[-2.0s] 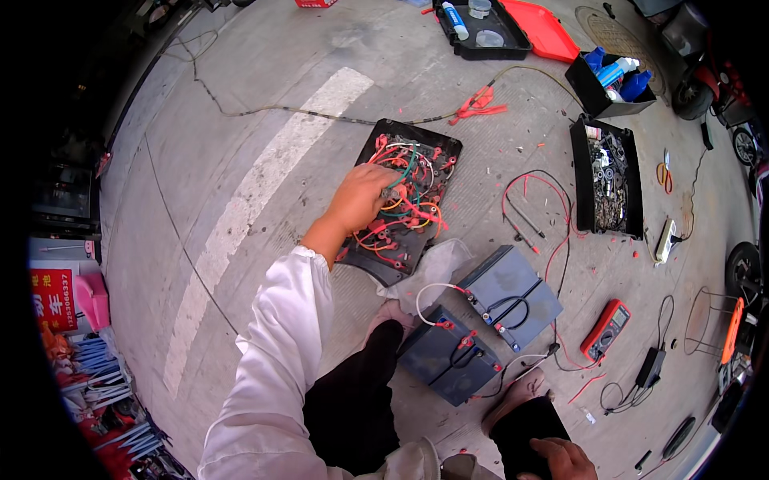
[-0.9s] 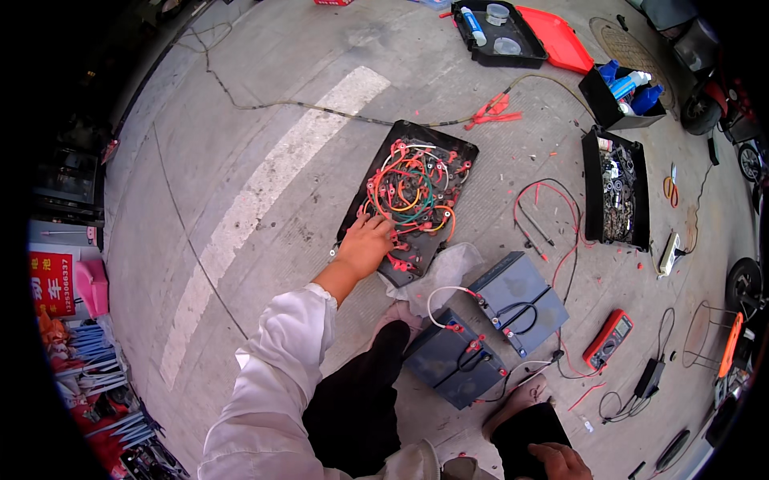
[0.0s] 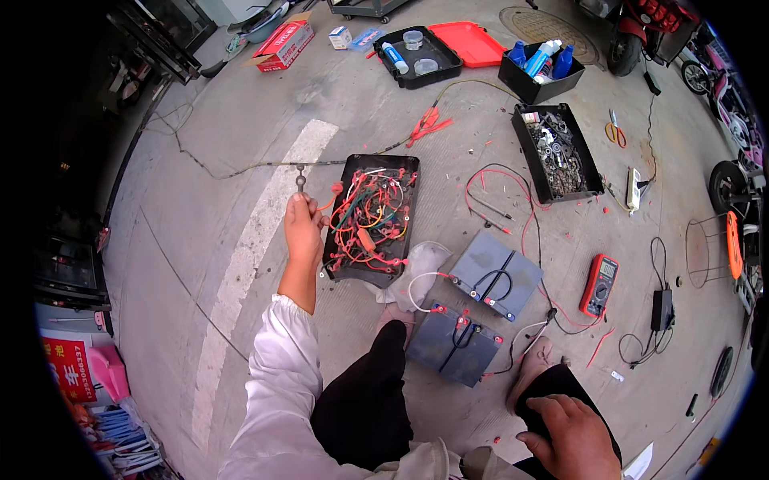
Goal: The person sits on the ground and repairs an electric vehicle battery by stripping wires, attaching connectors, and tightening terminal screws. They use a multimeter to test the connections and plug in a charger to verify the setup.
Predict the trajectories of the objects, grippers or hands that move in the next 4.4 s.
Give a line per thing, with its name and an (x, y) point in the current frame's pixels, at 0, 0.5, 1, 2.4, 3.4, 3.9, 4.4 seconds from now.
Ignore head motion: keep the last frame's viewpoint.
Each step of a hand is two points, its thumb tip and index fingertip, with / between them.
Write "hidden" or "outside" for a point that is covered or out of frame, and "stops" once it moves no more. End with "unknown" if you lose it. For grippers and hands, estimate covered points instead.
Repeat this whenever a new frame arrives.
short orange wire with ring terminal: (317, 211) (512, 404) outside (534, 420) (578, 405) (568, 402) (554, 420)
left hand: (301, 192)/(313, 200) (465, 308)/(473, 343) (527, 444)/(592, 436) (542, 408)/(553, 394) (530, 363)/(517, 347) (519, 385)/(536, 372) (520, 407)/(538, 388)
right hand: (529, 439)/(538, 403) (560, 432)/(584, 375) (622, 415)/(608, 404) (568, 418)/(565, 400) (616, 396)/(613, 377) (638, 369)/(629, 353) (648, 359)/(625, 356)

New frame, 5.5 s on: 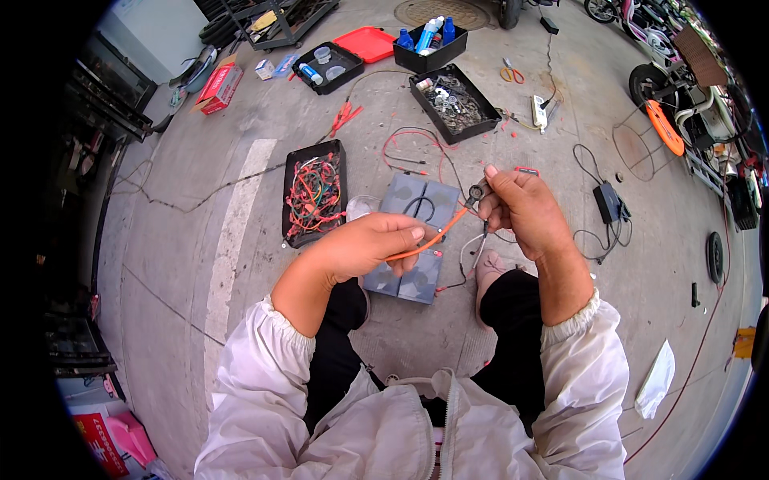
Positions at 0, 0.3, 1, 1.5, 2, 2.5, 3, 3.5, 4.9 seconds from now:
short orange wire with ring terminal: (423, 247) (429, 211) (425, 203) (421, 201) (429, 208) (424, 204) (427, 208) (422, 217) (354, 184)
left hand: (422, 231)/(436, 241) (432, 204)/(442, 221) (426, 201)/(434, 212) (422, 199)/(433, 210) (428, 214)/(432, 213) (423, 206)/(426, 213) (423, 216)/(429, 220) (417, 227)/(417, 226) (352, 184)/(367, 179)
right hand: (490, 165)/(485, 194) (465, 171)/(452, 194) (440, 188)/(434, 183) (443, 180)/(431, 186) (448, 172)/(447, 196) (437, 188)/(435, 200) (436, 184)/(442, 211) (438, 188)/(437, 213) (581, 274)/(580, 264)

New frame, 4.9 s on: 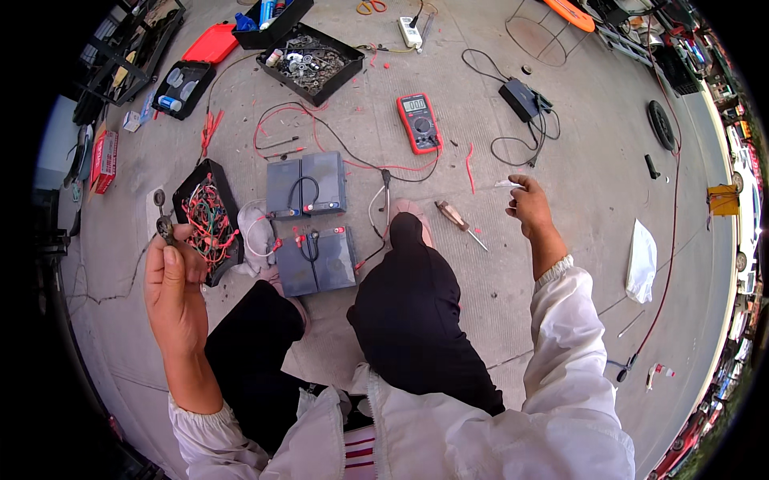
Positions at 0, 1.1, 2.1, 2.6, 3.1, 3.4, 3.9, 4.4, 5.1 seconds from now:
short orange wire with ring terminal: (171, 244) (169, 280) (194, 260) (220, 142) (284, 123) (287, 121) (291, 123) (288, 122) (285, 119)
scissors with yellow and orange handles: (370, 5) (370, 5) (370, 5) (370, 5) (370, 5) (370, 5) (370, 5) (371, 33) (401, 14)
left hand: (166, 248)/(184, 228) (144, 234)/(133, 222) (182, 266)/(200, 244) (212, 118)/(224, 121) (291, 125)/(286, 102) (304, 130)/(287, 100) (306, 128)/(289, 101) unknown
right hand: (513, 192)/(509, 181) (482, 265)/(490, 255) (193, 270)/(145, 235) (412, 97)/(414, 97) (409, 57)/(410, 55) (386, 36)/(386, 26) (369, 27)/(373, 11) (369, 40)/(384, 22) (403, 29)/(414, 24)

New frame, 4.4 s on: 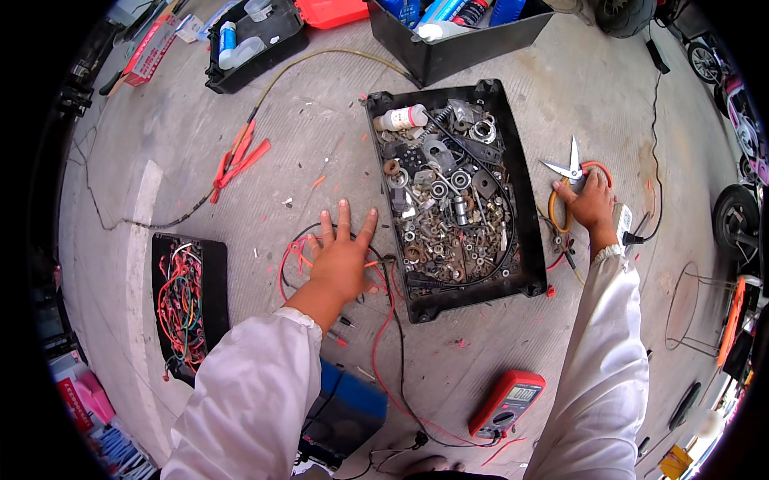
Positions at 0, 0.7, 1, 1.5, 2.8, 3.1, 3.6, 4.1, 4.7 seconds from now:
short orange wire with ring terminal: (353, 256) (352, 241) (329, 245) outside outside outside outside hidden hidden
scissors with yellow and orange handles: (574, 182) (642, 232) (655, 337) outside outside outside outside hidden hidden
right hand: (560, 184)/(598, 171) (618, 246)/(632, 250) (647, 309)/(636, 312) outside outside outside outside unknown

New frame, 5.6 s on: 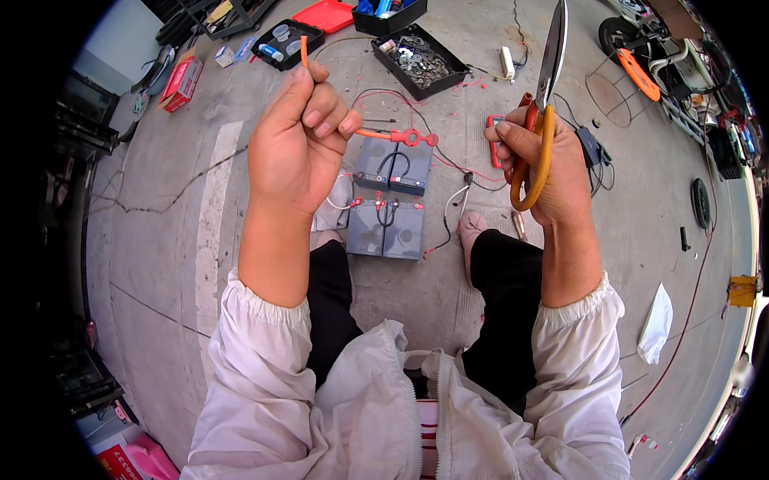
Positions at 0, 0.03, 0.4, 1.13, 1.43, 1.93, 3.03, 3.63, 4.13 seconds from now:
short orange wire with ring terminal: (342, 122) (339, 120) (358, 95) (380, 124) (376, 123) (368, 138) (364, 161) (367, 160) (403, 147)
scissors with yellow and orange handles: (541, 114) (545, 114) (452, 157) (422, 171) (417, 167) (410, 168) (410, 177) (421, 185) (453, 178)
left hand: (301, 71)/(325, 72) (297, 72)/(322, 71) (358, 101)/(371, 110) (376, 136)/(372, 136) (371, 133)/(366, 133) (358, 150)/(367, 139) (360, 168)/(371, 177) (406, 166)/(369, 182) (434, 158)/(394, 176)
right hand: (500, 118)/(505, 123) (505, 116)/(510, 122) (425, 180)/(462, 154) (399, 187)/(431, 168) (405, 185)/(430, 165) (399, 189)/(426, 162) (403, 196)/(425, 163) (400, 205)/(424, 195) (425, 196)/(441, 191)

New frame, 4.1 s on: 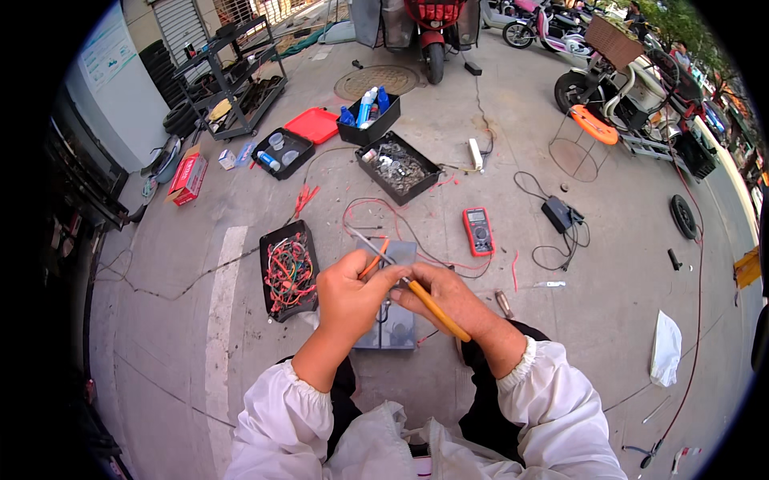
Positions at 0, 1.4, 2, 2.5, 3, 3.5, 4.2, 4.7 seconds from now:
short orange wire with ring terminal: (370, 266) (396, 267) (386, 271) (398, 275) (404, 267) (394, 261) (341, 310) (360, 328)
scissors with yellow and orange handles: (411, 283) (428, 293) (424, 303) (434, 306) (432, 296) (517, 255) (521, 424) (526, 425)
left hand: (393, 271)/(366, 288) (405, 264)/(408, 267) (409, 278)/(387, 285) (420, 278)/(395, 292) (436, 270)/(400, 286) (408, 256)/(395, 264) (332, 265)/(341, 278) (355, 309)/(361, 307)
right hand: (390, 299)/(405, 293) (420, 298)/(430, 297) (403, 301)/(420, 294) (411, 301)/(421, 287) (418, 291)/(432, 289) (498, 244)/(498, 260) (522, 415)/(518, 427) (538, 386)/(541, 386)

